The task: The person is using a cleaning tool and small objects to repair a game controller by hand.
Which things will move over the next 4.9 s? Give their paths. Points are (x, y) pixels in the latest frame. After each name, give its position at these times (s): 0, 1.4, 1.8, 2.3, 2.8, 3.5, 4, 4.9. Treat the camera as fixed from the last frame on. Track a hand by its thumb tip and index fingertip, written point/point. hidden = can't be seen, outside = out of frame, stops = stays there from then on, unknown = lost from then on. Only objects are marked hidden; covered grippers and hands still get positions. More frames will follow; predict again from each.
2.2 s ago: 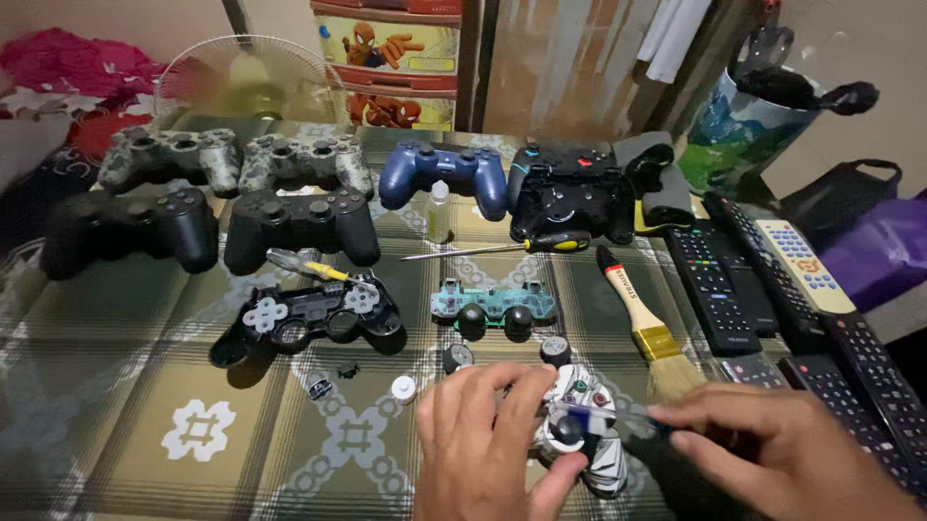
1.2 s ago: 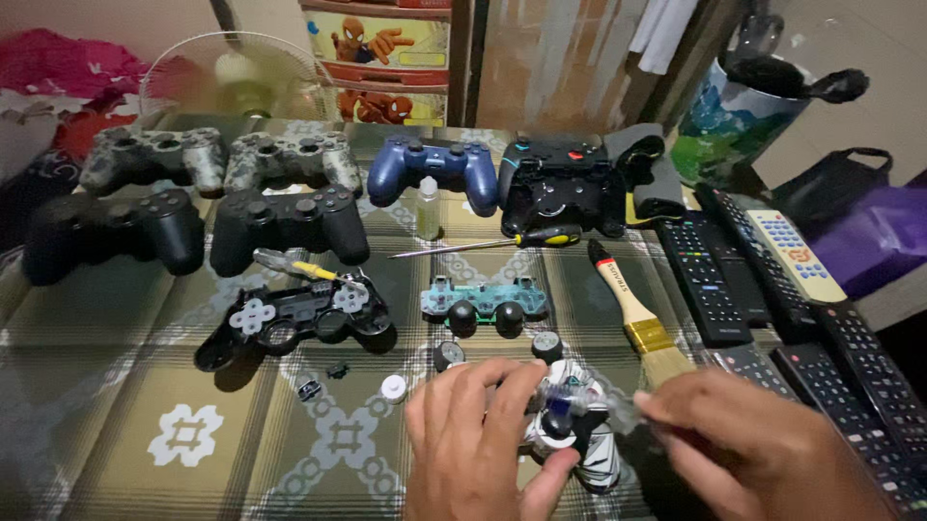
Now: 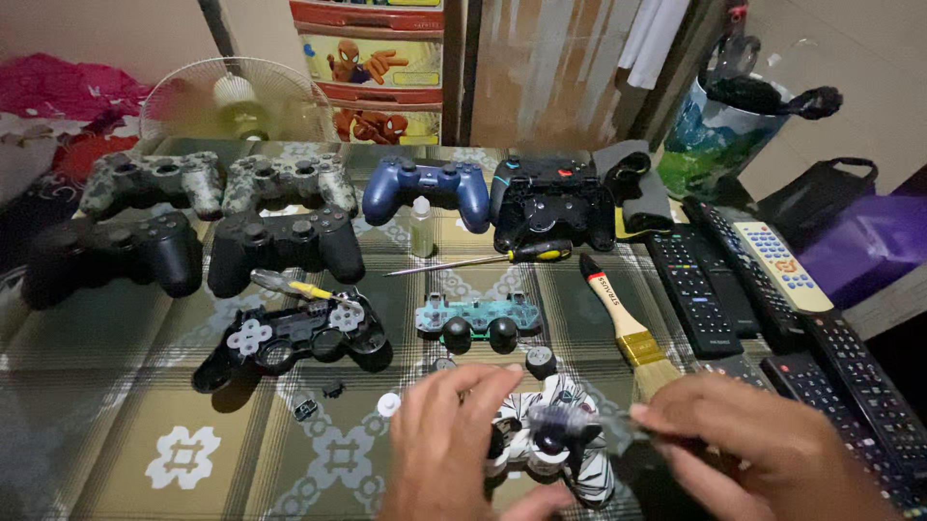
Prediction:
blue and clear toothbrush: (626, 423) (625, 415) (610, 443) (603, 449) (636, 476) (634, 479) (634, 464) (619, 433)
left hand: (561, 483)/(508, 363) (499, 489)/(491, 397) (500, 492)/(494, 398) (501, 493)/(495, 399) (500, 491)/(496, 401) (500, 489)/(495, 394) (508, 482)/(508, 390) (502, 491)/(503, 400)
right hand: (667, 461)/(641, 422) (661, 452)/(640, 419) (647, 458)/(624, 423) (644, 463)/(621, 434) (657, 484)/(655, 474) (667, 493)/(669, 492) (654, 479)/(636, 447) (661, 470)/(634, 434)

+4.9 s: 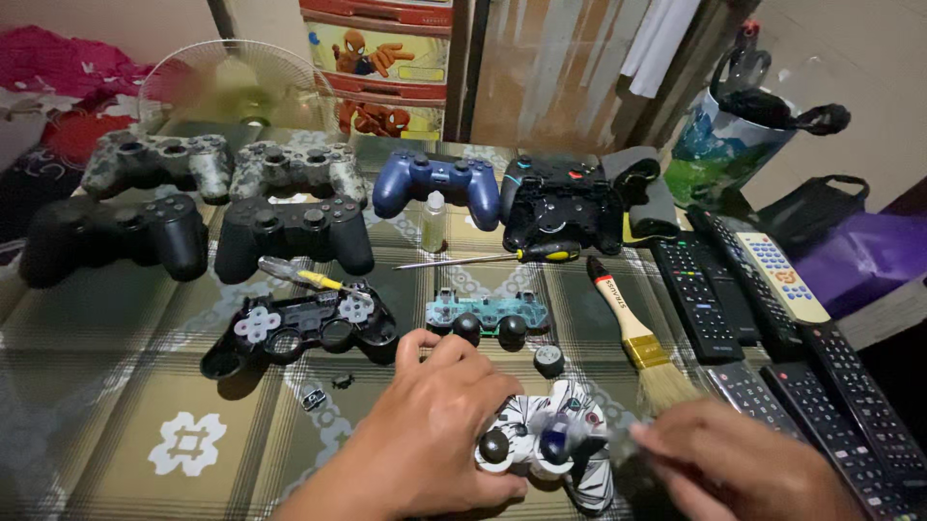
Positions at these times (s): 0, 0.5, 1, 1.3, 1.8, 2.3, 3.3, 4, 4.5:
blue and clear toothbrush: (626, 439) (628, 433) (644, 497) (637, 498) (668, 492) (640, 462) (670, 458) (647, 443) (641, 501)
white controller with black pattern: (521, 427) (519, 425) (517, 428) (517, 423) (518, 424) (543, 432) (530, 425) stops
left hand: (514, 493)/(517, 403) (512, 493)/(510, 407) (509, 497)/(506, 409) (509, 493)/(505, 406) (514, 495)/(510, 411) (532, 479)/(543, 397) (529, 478)/(529, 393) (522, 488)/(521, 401) (518, 488)/(513, 406)
right hand: (667, 476)/(641, 439) (672, 475)/(649, 436) (656, 496)/(671, 503) (654, 512)/(664, 503) (680, 483)/(693, 512) (670, 490)/(649, 454) (691, 479)/(682, 449) (684, 489)/(672, 454) outside/(650, 497)

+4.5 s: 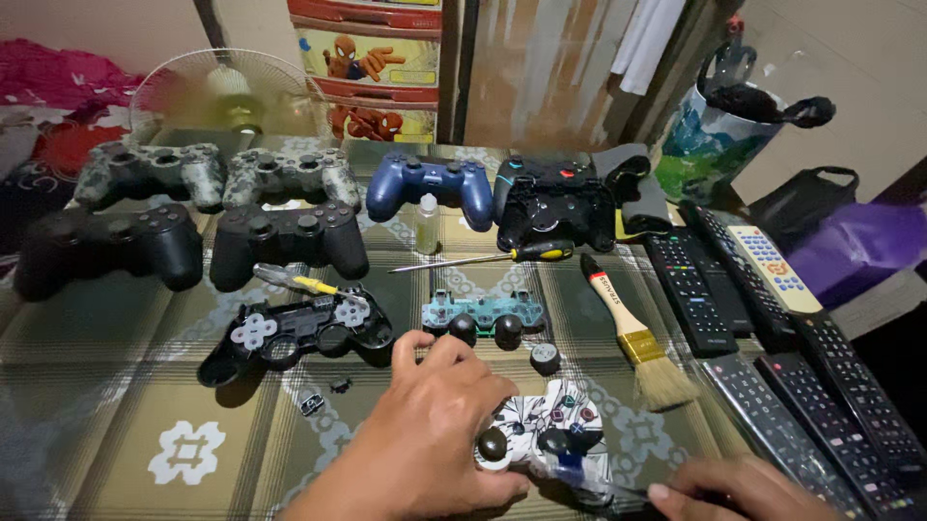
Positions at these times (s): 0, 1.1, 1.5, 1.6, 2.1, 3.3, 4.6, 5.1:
blue and clear toothbrush: (637, 493) (596, 483) (580, 479) (553, 472) (574, 440) (571, 407) (519, 300) (521, 255)
white controller with black pattern: (519, 426) (520, 428) (520, 427) (518, 425) (520, 427) (514, 427) (18, 455) (21, 369)
left hand: (514, 484)/(507, 404) (478, 519)/(484, 406) (484, 507)/(483, 410) (482, 508)/(482, 408) (487, 509)/(493, 358) (478, 501)/(473, 338) (23, 519)/(13, 359) (3, 427)/(7, 298)
right hand: (655, 514)/(646, 490) (613, 487)/(628, 501) (613, 507)/(610, 490) (596, 512)/(586, 481) (613, 476)/(601, 437) (598, 429)/(577, 398) (538, 321)/(537, 301) (530, 282)/(532, 268)

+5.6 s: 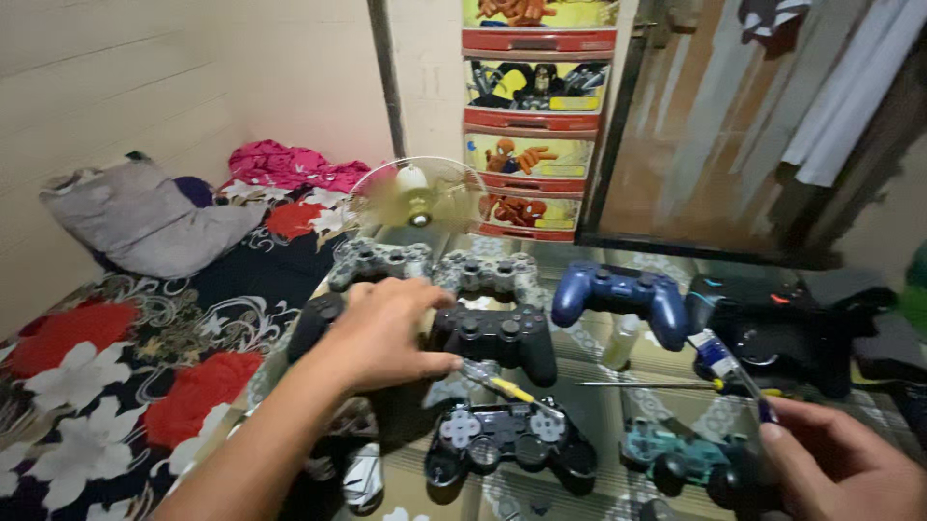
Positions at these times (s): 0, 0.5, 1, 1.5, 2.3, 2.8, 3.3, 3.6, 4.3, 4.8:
blue and clear toothbrush: (759, 399) (773, 401) outside outside outside outside outside outside outside outside
black game controller: (490, 333) (484, 325) outside outside outside outside outside stops
left hand: (449, 372)/(447, 306) (497, 356)/(495, 306) outside outside outside outside outside outside outside outside
right hand: (773, 429)/(777, 408) (787, 433)/(786, 409) outside outside outside outside outside outside outside outside

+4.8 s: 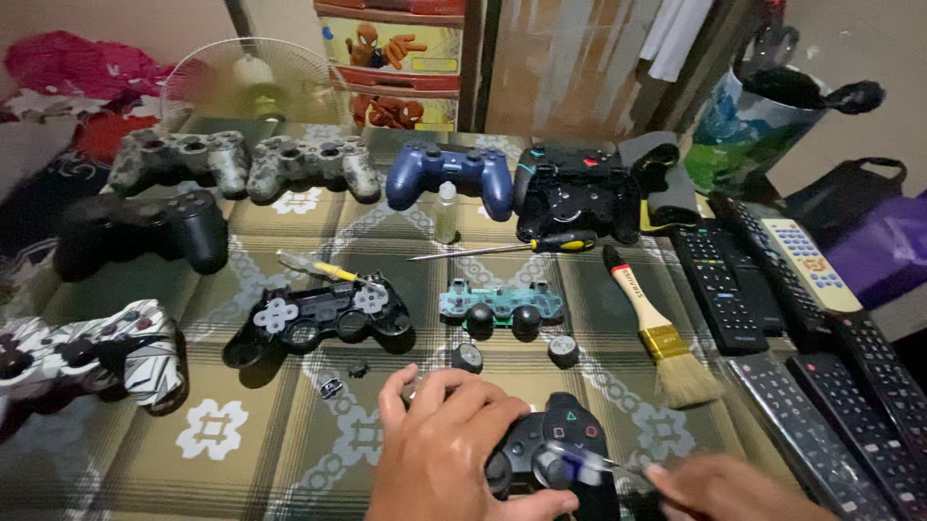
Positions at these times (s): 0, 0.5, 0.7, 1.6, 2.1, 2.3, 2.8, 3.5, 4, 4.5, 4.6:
blue and clear toothbrush: (634, 472) (628, 454) (637, 441) (638, 439) (623, 439) (612, 456) (633, 441) (626, 444) (627, 441) (622, 447) (610, 473)
left hand: (571, 509)/(515, 418) (565, 510)/(516, 421) (563, 510)/(514, 421) (563, 512)/(514, 421) (564, 511)/(515, 421) (568, 499)/(515, 423) (560, 496)/(515, 429) stops
right hand: (661, 508)/(640, 470) (670, 497)/(643, 455) (666, 485)/(642, 447) (676, 480)/(651, 442) (660, 479)/(639, 444) (661, 485)/(636, 447) (672, 480)/(645, 448) (665, 484)/(634, 444) (662, 482)/(640, 447) (666, 489)/(639, 449) (657, 491)/(624, 453)

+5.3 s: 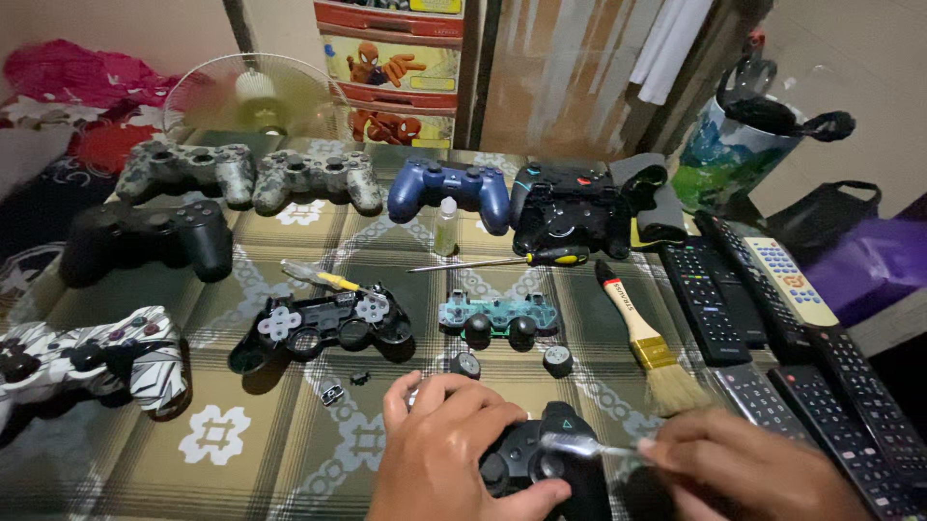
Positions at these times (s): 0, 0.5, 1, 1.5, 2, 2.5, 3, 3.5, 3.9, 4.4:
blue and clear toothbrush: (632, 452) (643, 509) (609, 507) (618, 445) (607, 447) (627, 450) (601, 437) (570, 432) (562, 458) (555, 490)
left hand: (555, 495)/(513, 427) outside/(521, 426) (543, 513)/(513, 424) (548, 515)/(516, 427) (546, 519)/(514, 428) outside/(516, 428) outside/(496, 400) outside/(467, 414) outside/(477, 420) (498, 520)/(486, 445)
right hand: (674, 497)/(648, 461) (664, 506)/(658, 479) outside (657, 469)/(645, 442) (644, 477)/(632, 452) (660, 478)/(647, 450) (632, 468)/(617, 435) (601, 468)/(587, 439) (594, 478)/(577, 450) (582, 517)/(583, 500)

